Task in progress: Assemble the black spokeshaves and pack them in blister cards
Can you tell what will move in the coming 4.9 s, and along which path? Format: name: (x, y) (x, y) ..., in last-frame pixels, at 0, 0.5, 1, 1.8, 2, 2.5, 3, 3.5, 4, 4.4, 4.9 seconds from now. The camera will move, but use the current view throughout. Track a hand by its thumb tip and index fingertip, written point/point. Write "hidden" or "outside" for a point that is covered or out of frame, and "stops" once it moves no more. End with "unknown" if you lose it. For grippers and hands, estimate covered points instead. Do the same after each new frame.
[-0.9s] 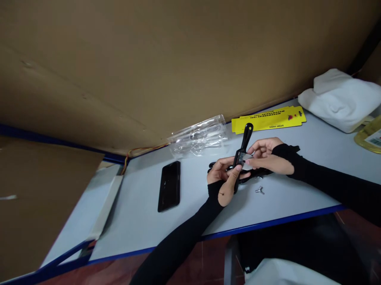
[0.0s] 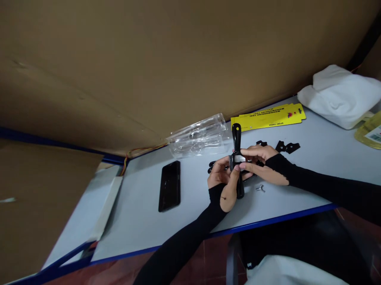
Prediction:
black spokeshave body: (238, 161) (240, 163) (238, 169) (236, 168) (236, 168) (231, 163) (223, 161) (231, 163) (238, 163) stops
grey metal spokeshave blade: (239, 158) (241, 162) (238, 165) (239, 163) (239, 163) (233, 159) (226, 156) (233, 159) hidden hidden hidden
small black cap plate: (261, 144) (261, 144) (261, 144) (261, 144) (261, 144) (261, 144) (259, 145) (253, 139) (240, 159) (238, 160) (237, 159)
left hand: (240, 164)/(234, 158) (242, 165)/(232, 158) (238, 164)/(232, 161) (237, 160)/(236, 160) (238, 161)/(236, 162) (229, 158)/(228, 158) (221, 154)/(222, 156) (230, 158)/(229, 157) (235, 160)/(234, 158) stops
right hand: (239, 165)/(232, 159) (243, 164)/(231, 154) (240, 165)/(237, 161) (241, 166)/(241, 167) (241, 166)/(242, 169) (264, 144)/(258, 139) (262, 144)/(257, 138) (255, 142)/(256, 139) (244, 159)/(242, 156) (242, 162)/(241, 159) (244, 161)/(240, 160)

